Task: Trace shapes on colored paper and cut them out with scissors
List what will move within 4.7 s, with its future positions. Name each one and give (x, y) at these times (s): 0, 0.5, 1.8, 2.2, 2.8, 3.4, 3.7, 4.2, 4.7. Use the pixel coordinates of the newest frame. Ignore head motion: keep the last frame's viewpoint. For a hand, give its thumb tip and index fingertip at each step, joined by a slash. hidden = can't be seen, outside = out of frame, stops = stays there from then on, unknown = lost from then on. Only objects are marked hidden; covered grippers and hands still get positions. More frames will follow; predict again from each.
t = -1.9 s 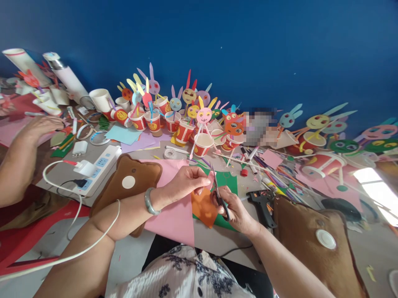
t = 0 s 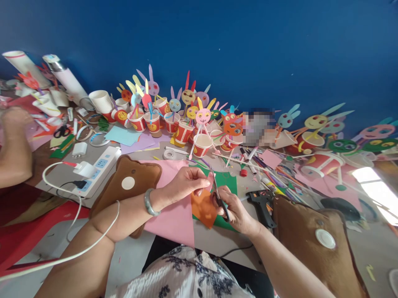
black-handled scissors: (216, 189) (217, 190) (223, 187) (232, 184) (227, 196) (219, 188) (219, 187) (221, 186) (215, 189)
small pink paper piece: (210, 178) (212, 180) (211, 179) (219, 201) (216, 215) (214, 200) (213, 199) (212, 181) (211, 178)
left hand: (211, 182)/(204, 186) (213, 183)/(205, 187) (213, 181)/(205, 185) (224, 203)/(215, 209) (225, 216)/(216, 216) (215, 204)/(211, 201) (214, 201)/(212, 203) (213, 181)/(205, 186) (211, 180)/(206, 184)
right hand: (221, 212)/(219, 209) (221, 214)/(216, 209) (223, 203)/(221, 206) (224, 204)/(218, 202) (221, 216)/(219, 212) (213, 201)/(220, 206) (213, 198)/(219, 203) (220, 207)/(215, 200) (214, 211)/(212, 206)

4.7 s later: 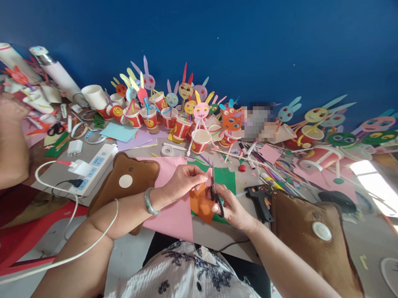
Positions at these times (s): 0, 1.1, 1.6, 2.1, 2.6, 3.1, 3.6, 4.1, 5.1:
black-handled scissors: (213, 185) (212, 185) (213, 185) (213, 185) (212, 185) (213, 185) (214, 185) (215, 185) (223, 189)
right hand: (213, 207)/(210, 202) (213, 206)/(214, 204) (213, 206)/(214, 204) (213, 204)/(214, 204) (215, 203)/(212, 203) (214, 204)/(212, 203) (216, 204)/(215, 204) (217, 203)/(215, 203) (225, 204)/(230, 204)

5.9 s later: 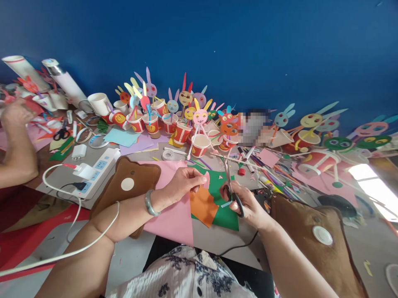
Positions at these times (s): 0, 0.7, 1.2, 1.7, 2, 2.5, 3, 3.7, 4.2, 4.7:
black-handled scissors: (229, 185) (214, 188) stops
right hand: (233, 205)/(227, 202) (215, 207)/(212, 207) (214, 208)/(210, 208) (214, 208)/(210, 208) (214, 208)/(209, 208) (214, 205)/(211, 208) (216, 209)/(210, 208) (214, 206)/(211, 208) stops

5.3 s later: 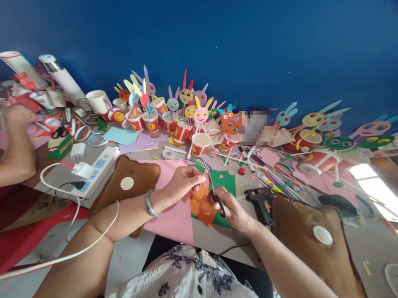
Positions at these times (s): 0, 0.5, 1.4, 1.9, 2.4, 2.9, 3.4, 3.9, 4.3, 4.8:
black-handled scissors: (213, 188) (212, 188) (223, 181) (218, 185) (214, 189) stops
right hand: (216, 205)/(214, 207) (214, 203)/(213, 207) (221, 190)/(220, 200) (216, 197)/(219, 202) (214, 202)/(219, 206) stops

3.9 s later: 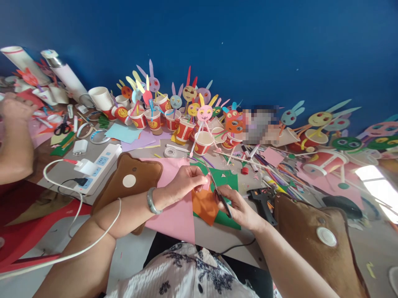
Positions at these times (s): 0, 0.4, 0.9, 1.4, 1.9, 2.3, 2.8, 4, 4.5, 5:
black-handled scissors: (217, 190) (217, 189) (218, 189) (231, 180) (216, 186) (214, 186) (214, 187) (219, 184) (227, 179) (229, 179)
small pink paper piece: (207, 180) (207, 180) (207, 180) (208, 177) (209, 175) (209, 175) (209, 175) (208, 175) (214, 184) (217, 185)
left hand: (208, 180)/(202, 183) (208, 180)/(202, 183) (208, 180)/(202, 183) (209, 177)/(204, 181) (209, 175)/(205, 180) (209, 176)/(206, 181) (209, 175)/(205, 181) (211, 173)/(203, 180) (216, 182)/(210, 187) (214, 177)/(212, 187)
right hand: (217, 202)/(223, 205) (217, 203)/(223, 206) (219, 203)/(224, 206) (231, 193)/(226, 200) (217, 201)/(215, 204) (216, 202)/(213, 205) (215, 202)/(213, 205) (219, 195)/(215, 203) (215, 192)/(212, 193) (214, 190)/(216, 194)

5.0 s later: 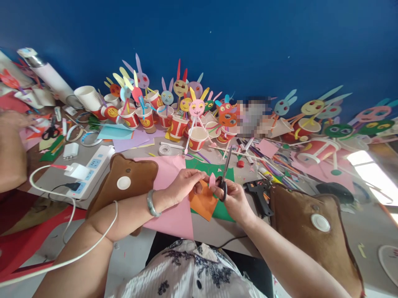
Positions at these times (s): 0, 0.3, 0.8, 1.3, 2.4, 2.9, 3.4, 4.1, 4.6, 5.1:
black-handled scissors: (225, 174) (224, 174) (223, 174) (224, 174) (225, 196) (222, 181) (217, 177) stops
small pink paper piece: (212, 180) (213, 179) (210, 180) (209, 180) (213, 213) (212, 197) (211, 189) (211, 180) (211, 182) (205, 175)
left hand: (209, 172)/(207, 183) (214, 183)/(210, 186) (213, 182)/(208, 186) (215, 182)/(208, 188) (218, 215)/(212, 218) (216, 189)/(210, 195) (212, 191)/(208, 191) (213, 180)/(207, 182) (214, 183)/(209, 185) (207, 175)/(202, 180)
right hand: (210, 186)/(213, 190) (211, 186)/(214, 190) (209, 187)/(214, 192) (211, 188)/(215, 190) (223, 213)/(214, 208) (213, 198)/(215, 198) (210, 190)/(214, 193) (211, 186)/(212, 189) (209, 188)/(214, 192) (213, 191)/(211, 193)

